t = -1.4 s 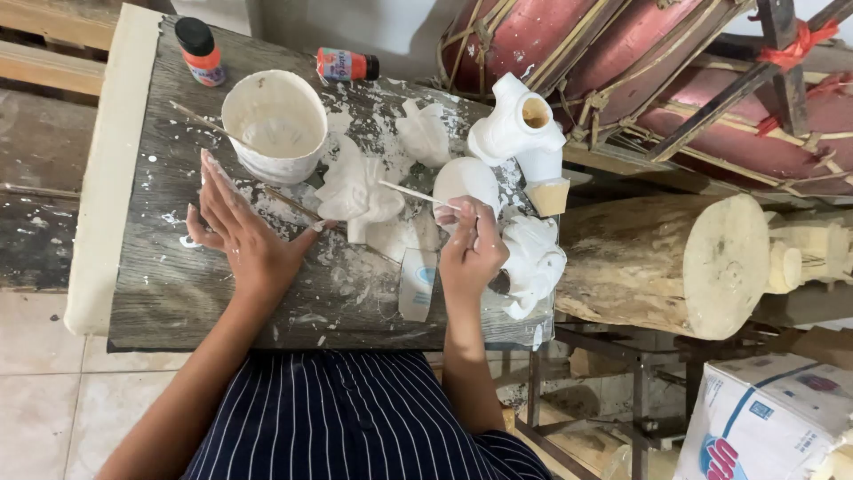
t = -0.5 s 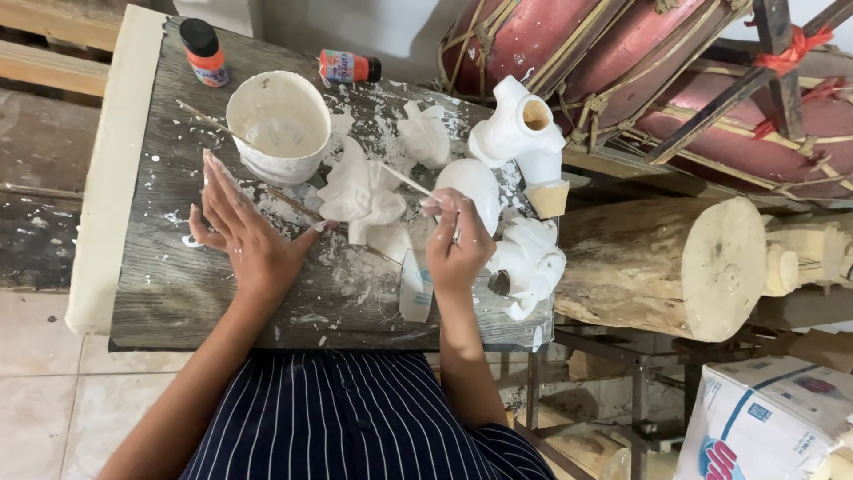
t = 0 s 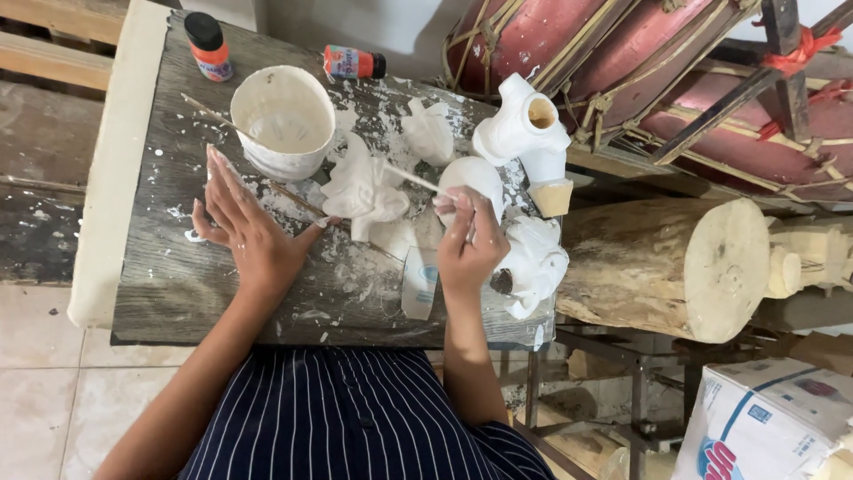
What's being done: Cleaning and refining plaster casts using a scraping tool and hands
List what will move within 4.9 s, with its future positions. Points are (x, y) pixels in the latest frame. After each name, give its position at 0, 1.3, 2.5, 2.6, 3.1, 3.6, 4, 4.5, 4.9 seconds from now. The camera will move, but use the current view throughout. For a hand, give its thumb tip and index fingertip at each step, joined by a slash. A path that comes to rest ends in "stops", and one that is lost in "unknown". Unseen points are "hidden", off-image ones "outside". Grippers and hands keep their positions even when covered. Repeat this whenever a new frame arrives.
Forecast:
thin white brush: (420, 181) (415, 184) (409, 187) (411, 177) (412, 181) (418, 177) (423, 181) (423, 187) (344, 111)
right hand: (465, 198)/(449, 190) (463, 194)/(442, 188) (456, 184)/(434, 184) (457, 180)/(436, 179) (460, 174)/(438, 184) (462, 174)/(441, 183) (474, 180)/(451, 188) (469, 185)/(444, 191) (400, 124)/(376, 119)

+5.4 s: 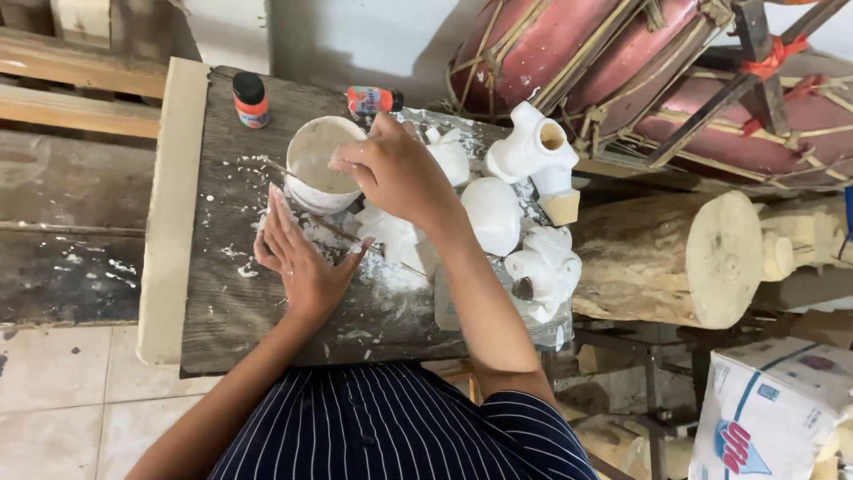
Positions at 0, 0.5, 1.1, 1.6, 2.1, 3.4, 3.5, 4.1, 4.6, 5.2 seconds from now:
thin white brush: (333, 165) (375, 154) (439, 170) (428, 168) (424, 159) (435, 170) (437, 174) (431, 165) (426, 178) (416, 188)
right hand: (353, 168)/(338, 169) (418, 136)/(399, 140) (475, 155)/(457, 166) (459, 161)/(445, 170) (454, 147)/(440, 154) (479, 156)/(459, 168) (487, 164)/(467, 177) (476, 158)/(457, 169) (460, 172)/(445, 181) (448, 174)/(440, 191)

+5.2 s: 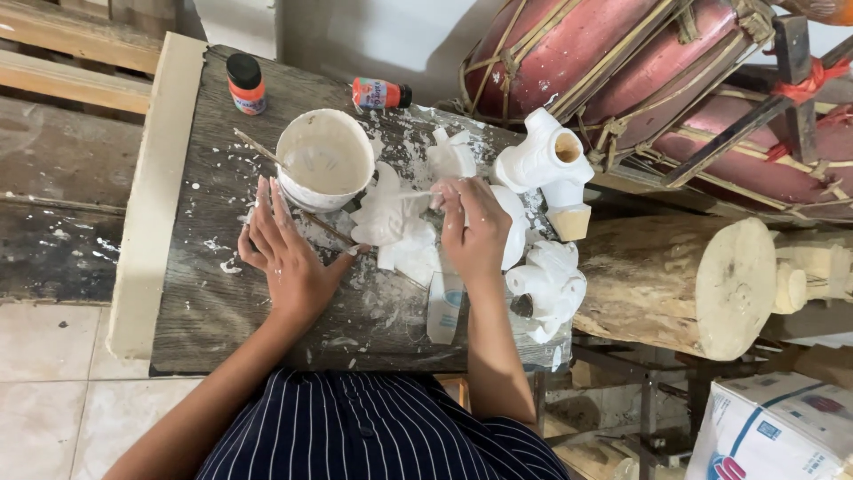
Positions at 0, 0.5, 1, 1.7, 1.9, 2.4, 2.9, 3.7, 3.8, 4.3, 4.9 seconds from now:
thin white brush: (413, 195) (425, 207) (411, 199) (401, 227) (401, 220) (388, 220) (386, 219) (405, 198) (407, 203) (454, 230) (452, 231)
right hand: (450, 183)/(439, 200) (464, 196)/(445, 210) (453, 202)/(437, 211) (438, 214)/(427, 230) (439, 209)/(426, 224) (412, 217)/(407, 221) (410, 217)/(405, 220) (432, 197)/(421, 205) (440, 204)/(428, 206) (508, 235)/(481, 238) (508, 243)/(480, 245)

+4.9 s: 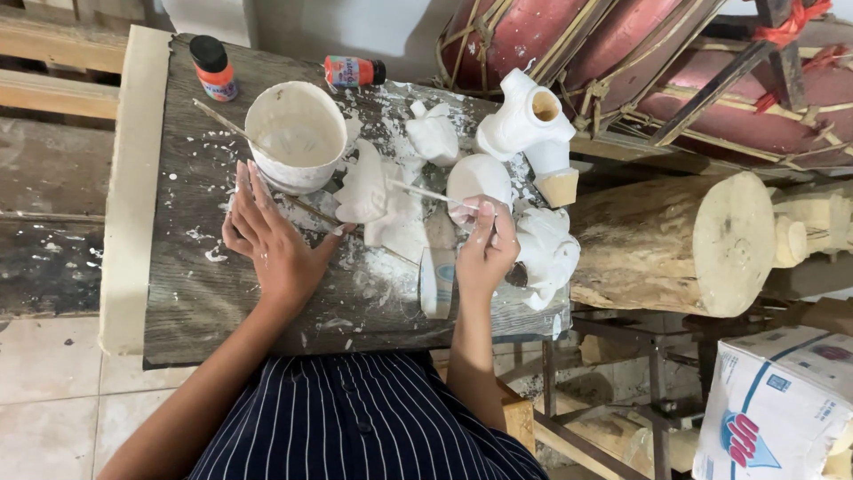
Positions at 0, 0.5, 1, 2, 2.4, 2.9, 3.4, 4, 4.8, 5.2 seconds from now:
thin white brush: (432, 195) (435, 221) (438, 215) (428, 234) (437, 213) (443, 230) (448, 238) (431, 242) (438, 235) (456, 233)
left hand: (348, 228)/(252, 168) (350, 228)/(249, 170) (349, 230)/(249, 169) (347, 226)/(249, 169) (350, 231)/(253, 171) (341, 226)/(236, 174) (351, 254)/(261, 178) (353, 255)/(259, 182) (356, 252)/(257, 174) (361, 252)/(256, 175)
right hand: (488, 201)/(461, 207) (500, 216)/(470, 226) (505, 221)/(477, 226) (481, 227)/(455, 236) (496, 230)/(468, 230) (502, 241)/(473, 240) (501, 247)/(472, 251) (486, 251)/(460, 252) (495, 251)/(467, 251) (513, 251)/(487, 248)

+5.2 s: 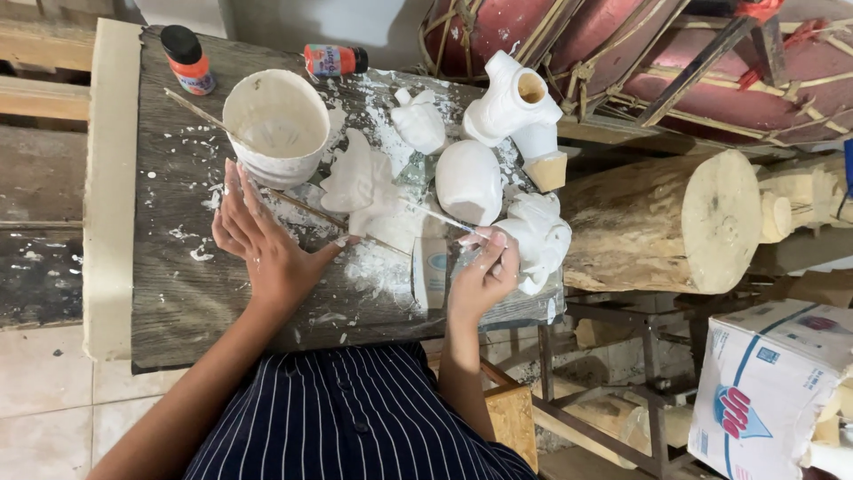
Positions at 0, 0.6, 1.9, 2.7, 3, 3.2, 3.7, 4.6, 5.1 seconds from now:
thin white brush: (446, 220) (431, 222) (410, 244) (408, 243) (411, 239) (423, 231) (412, 234) (447, 211) (423, 198)
white plastic cup of plaster: (276, 127) (276, 127) (276, 127) (276, 127) (276, 127) (276, 127) (276, 127) (277, 125) (314, 156)
left hand: (351, 245)/(239, 169) (342, 250)/(242, 173) (346, 247)/(245, 175) (353, 242)/(245, 177) (351, 244)/(245, 178) (346, 244)/(245, 179) (349, 243)/(244, 178) (319, 197)/(181, 132) (345, 185)/(268, 126)
right hand: (504, 235)/(478, 234) (487, 236)/(460, 236) (464, 251)/(438, 252) (463, 248)/(436, 251) (468, 244)/(441, 248) (480, 244)/(454, 243) (469, 249)/(443, 249) (510, 235)/(482, 230) (501, 234)/(473, 224)

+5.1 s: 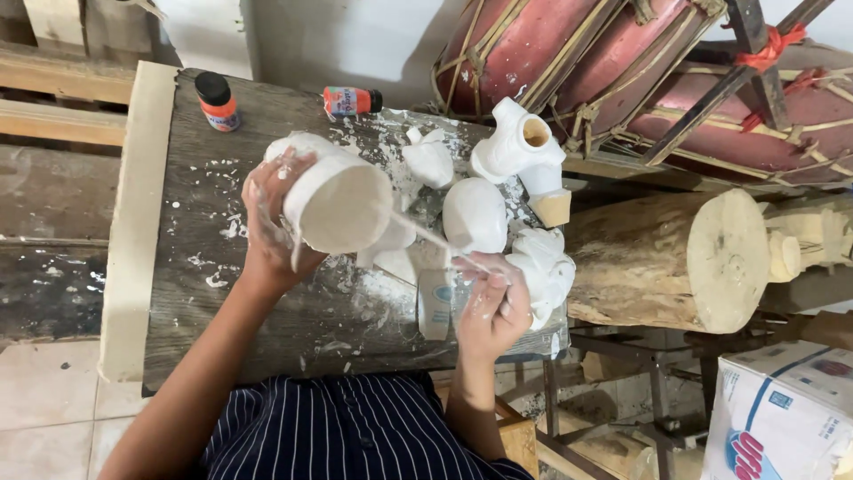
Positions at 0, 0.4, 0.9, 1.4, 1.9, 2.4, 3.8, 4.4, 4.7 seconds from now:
thin white brush: (429, 236) (395, 251) (386, 235) (451, 229) (422, 235) (421, 224) (429, 222) (428, 217) (421, 237)
white plastic cup of plaster: (328, 195) (349, 209) (346, 214) (310, 183) (290, 165) stops
left hand: (355, 221)/(287, 169) (370, 220)/(288, 225) (362, 233)/(274, 214) (335, 216)/(215, 149) (323, 203)/(197, 154) (349, 272)/(240, 221) (358, 267)/(273, 217) stops
right hand: (503, 274)/(476, 262) (411, 263)/(399, 249) (428, 269)/(407, 256) (520, 266)/(501, 258) (483, 258)/(465, 254) (478, 243)/(458, 242) (488, 236)/(465, 237) (479, 229)/(456, 230) (485, 237)/(458, 245)

